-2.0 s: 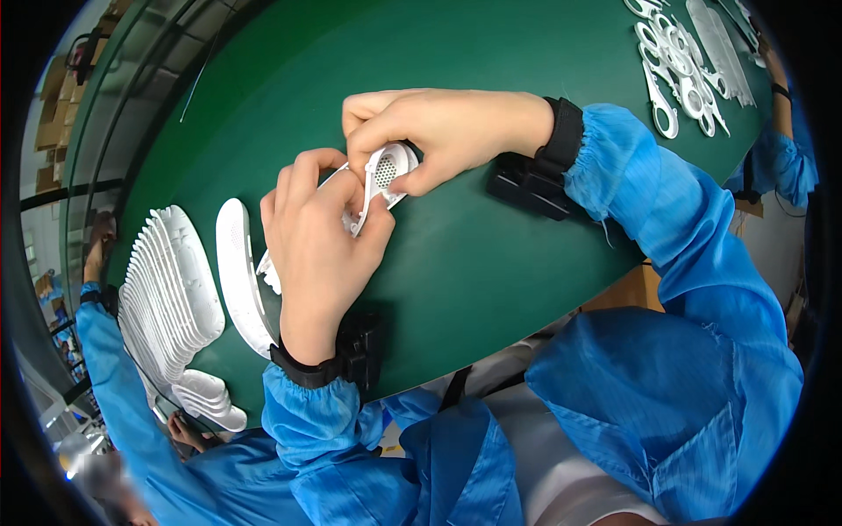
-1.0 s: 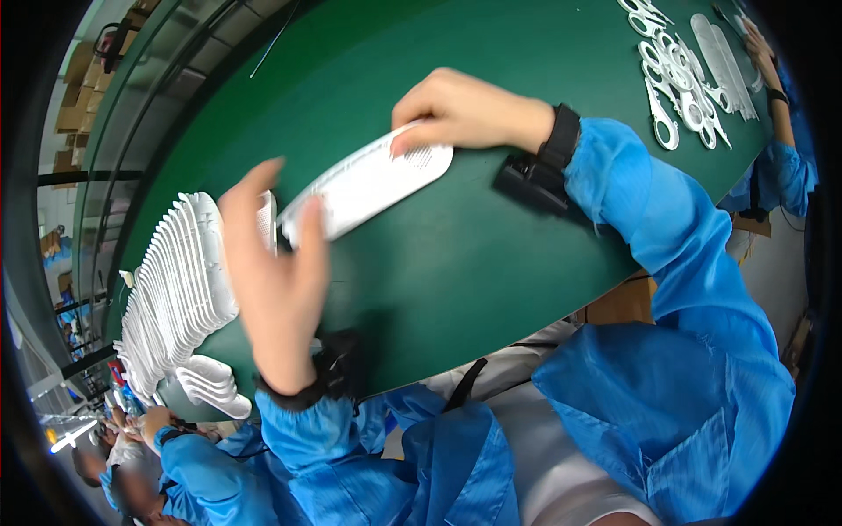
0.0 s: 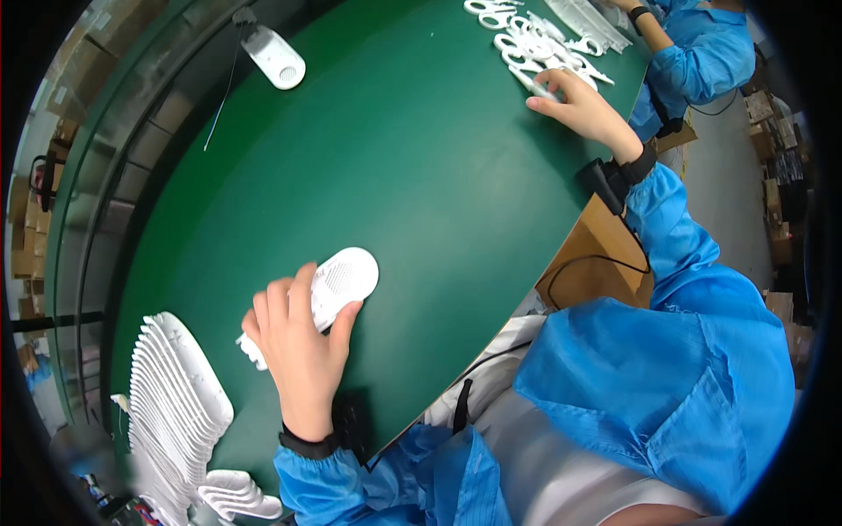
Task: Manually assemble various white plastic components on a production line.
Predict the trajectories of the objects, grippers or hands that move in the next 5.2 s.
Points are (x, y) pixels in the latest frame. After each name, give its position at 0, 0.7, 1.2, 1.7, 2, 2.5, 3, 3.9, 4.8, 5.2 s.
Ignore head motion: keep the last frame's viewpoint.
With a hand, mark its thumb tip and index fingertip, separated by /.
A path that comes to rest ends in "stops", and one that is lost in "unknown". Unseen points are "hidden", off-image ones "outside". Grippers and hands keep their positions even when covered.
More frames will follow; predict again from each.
white curved plastic shell: (322, 296) (294, 294) (303, 280) (315, 283) (309, 298) (271, 280) (223, 66) stops
white plastic ring bracket: (537, 87) (330, 272) (343, 275) (348, 278) (341, 282) hidden hidden hidden hidden hidden
white plastic ring bracket: hidden hidden hidden hidden hidden hidden hidden (460, 24) (385, 190) (391, 171)
left hand: (349, 307)/(308, 271) (323, 275)/(311, 272) (337, 300)/(321, 302) (334, 302)/(302, 286) (329, 301)/(302, 287) (208, 296)/(195, 290) (278, 267)/(280, 276) (298, 260)/(297, 267) (325, 229)/(305, 229) (296, 219)/(284, 211)
right hand: (532, 102)/(540, 79) (350, 275)/(321, 273) (365, 278)/(337, 271) (362, 284)/(326, 257) (337, 282)/(335, 267) (314, 243)/(316, 229) (308, 72)/(316, 60) (450, 34)/(466, 28) (410, 208)/(374, 199) (391, 186)/(370, 167)

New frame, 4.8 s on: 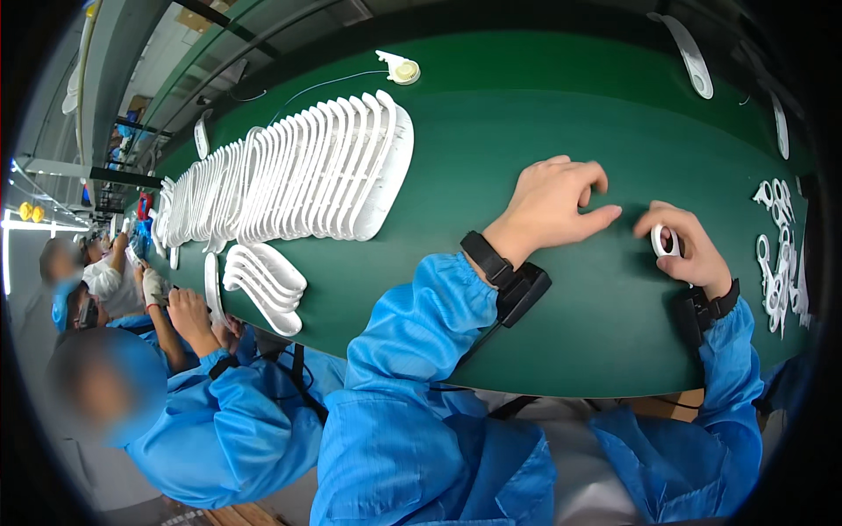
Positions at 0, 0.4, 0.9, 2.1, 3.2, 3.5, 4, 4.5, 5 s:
white curved plastic shell: hidden hidden hidden (195, 280) (195, 280) (195, 280) (397, 198) (578, 191) (584, 185)
white plastic ring bracket: (664, 241) (678, 236) (682, 226) (653, 238) (656, 223) (651, 219) (658, 230) (673, 242) (632, 192)
left hand: (611, 213)/(594, 194) (604, 184)/(594, 166) (605, 181)/(588, 194) unknown
right hand: (663, 269)/(654, 237) (668, 243)/(671, 217) (689, 211)/(680, 180) (654, 223)/(645, 221) (656, 204)/(648, 204) (648, 203)/(639, 202) (649, 210)/(642, 209) (673, 222)/(674, 217) (631, 193)/(640, 200)

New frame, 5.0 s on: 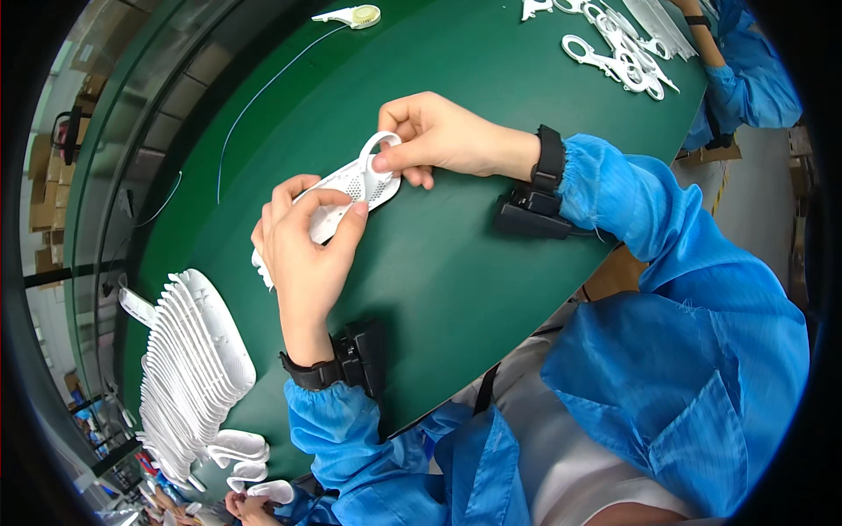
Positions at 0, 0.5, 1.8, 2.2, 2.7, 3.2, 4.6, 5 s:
white curved plastic shell: (331, 204) (336, 211) (330, 211) (339, 210) (354, 194) (354, 199) outside outside
white plastic ring bracket: (374, 163) (353, 165) (370, 181) (362, 191) (354, 193) hidden hidden hidden
white curved plastic shell: hidden hidden hidden hidden hidden hidden (393, 185) (355, 240)
white plastic ring bracket: hidden hidden hidden hidden hidden hidden (616, 54) (567, 41)
left hand: (352, 206)/(335, 207) (345, 210)/(334, 213) (350, 217)/(336, 221) (356, 225)/(336, 232) (345, 212)/(315, 196) (263, 209)/(248, 174) (344, 231)/(320, 191) (378, 230)/(333, 192)
right hand: (370, 167)/(389, 158) (363, 170)/(374, 160) (383, 187)/(375, 177) (379, 194)/(348, 174) (363, 200)/(353, 180) (341, 191)/(355, 171) (481, 23)/outside (553, 52)/(535, 22)

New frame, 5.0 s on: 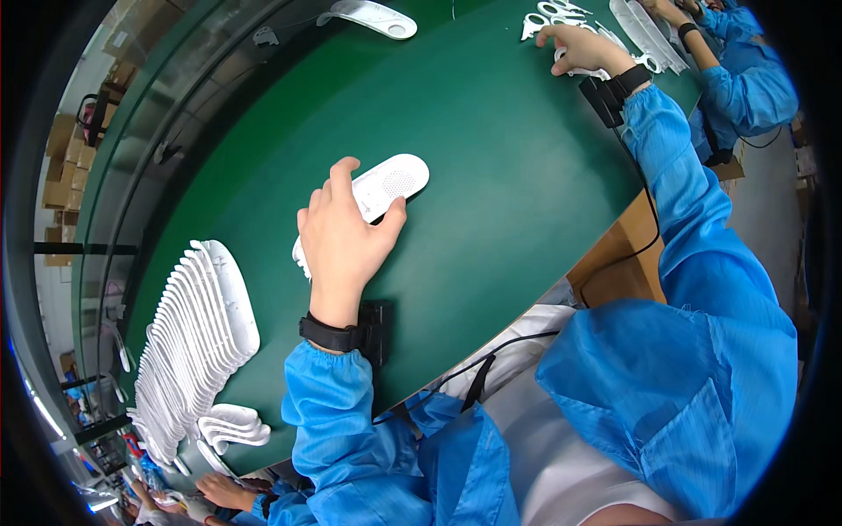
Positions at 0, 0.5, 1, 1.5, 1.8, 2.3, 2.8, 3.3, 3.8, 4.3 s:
white curved plastic shell: (371, 197) (357, 184) (366, 174) (364, 185) (363, 189) (316, 65) outside stops
white plastic ring bracket: (566, 59) (385, 139) (382, 172) (377, 186) (375, 181) hidden hidden hidden hidden hidden
white curved plastic shell: hidden hidden hidden hidden hidden hidden hidden (214, 362) (214, 362) (341, 225)
white plastic ring bracket: hidden hidden hidden hidden hidden (532, 22) (532, 22) (538, 30) (499, 55) (471, 61)
left hand: (390, 207)/(354, 171) (372, 193)/(348, 175) (372, 208)/(357, 213) (364, 208)/(340, 196) (368, 201)/(345, 186) (369, 202)/(360, 190) (373, 207)/(367, 196) (379, 205)/(374, 198) (246, 257)/(222, 264) (345, 264)/(319, 211)
right hand: (554, 69)/(539, 43) (370, 102)/(364, 117) (393, 185)/(367, 173) (388, 201)/(359, 179) (370, 188)/(362, 176) (355, 66)/(360, 53) (481, 36)/(470, 28) (545, 38)/(532, 21) (505, 36)/(505, 43) (482, 62)/(477, 57)

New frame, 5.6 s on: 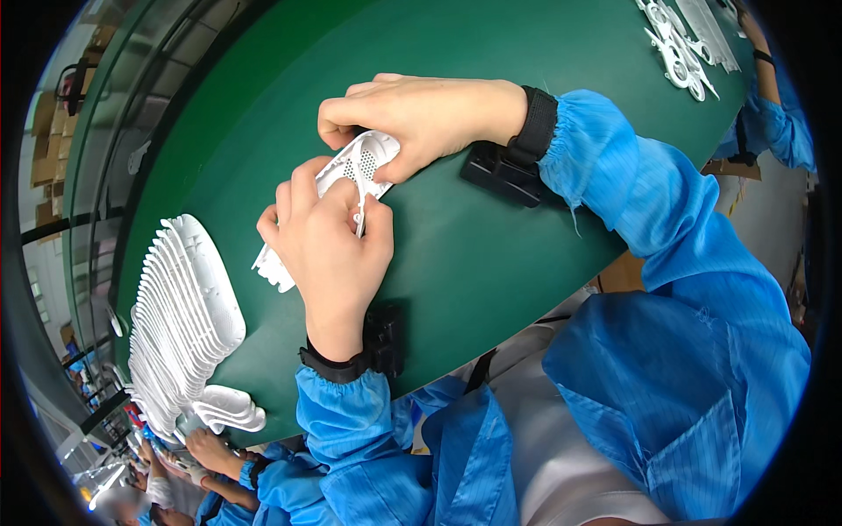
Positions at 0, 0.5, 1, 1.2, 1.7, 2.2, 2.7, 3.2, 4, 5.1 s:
white curved plastic shell: (331, 195) (338, 195) outside hidden hidden hidden hidden hidden hidden hidden
white plastic ring bracket: hidden hidden hidden hidden (658, 17) outside (390, 84) (399, 45) (423, 58) (422, 67)
left hand: (367, 204)/(351, 204) (346, 193)/(319, 179) (351, 197)/(348, 195) (348, 195)/(345, 194) (373, 188)/(373, 183) (370, 181)/(369, 177) (338, 207)/(336, 202) (343, 209)/(342, 203) (359, 197)/(360, 187) (269, 66)/(248, 51)
right hand: (381, 178)/(344, 150) (346, 178)/(344, 168) outside outside (646, 25)/(653, 7) outside (398, 108)/(376, 87) (389, 70)/(378, 42) (423, 69)/(395, 65) (421, 73)/(400, 70)

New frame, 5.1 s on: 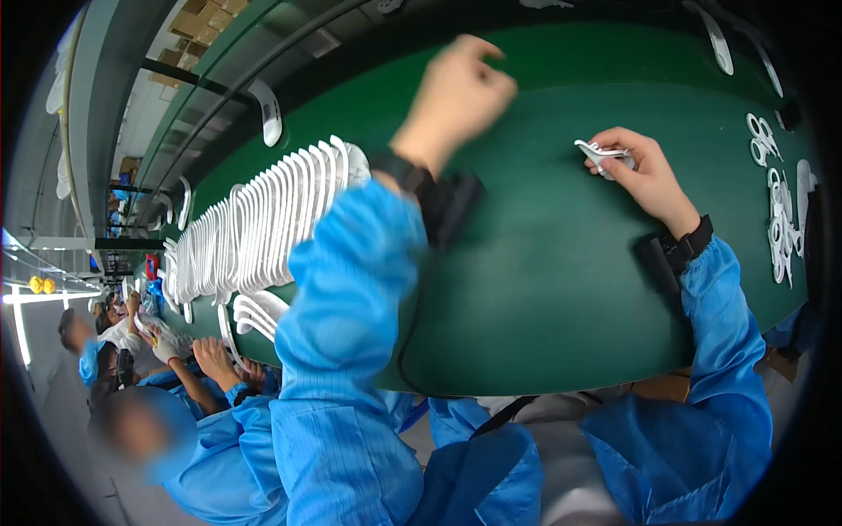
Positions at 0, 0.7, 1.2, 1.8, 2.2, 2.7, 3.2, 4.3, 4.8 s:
white plastic ring bracket: (603, 156) (564, 164) (567, 159) (564, 154) (565, 151) (576, 152) (584, 153) (580, 152) (579, 145)
white curved plastic shell: (267, 112) (257, 111) (293, 78) (343, 82) (352, 155) (369, 218) stops
white curved plastic shell: hidden hidden hidden (363, 336) (363, 336) (348, 306) (342, 326) (392, 285) (514, 221)
left hand: (493, 83)/(479, 59) (274, 131)/(253, 136) (312, 107)/(304, 101) (313, 87)/(307, 87) (301, 172)/(289, 178) (394, 297)/(371, 338) (353, 346)/(337, 354) (372, 279)/(392, 273) (439, 251)/(444, 218)
right hand: (599, 161)/(586, 149) (578, 170)/(558, 156) (580, 168)/(558, 156) (575, 164)/(555, 150) (574, 159)/(557, 148) (581, 159)/(562, 147) (583, 159)/(567, 146) (582, 158)/(566, 146) (580, 152)/(569, 137)

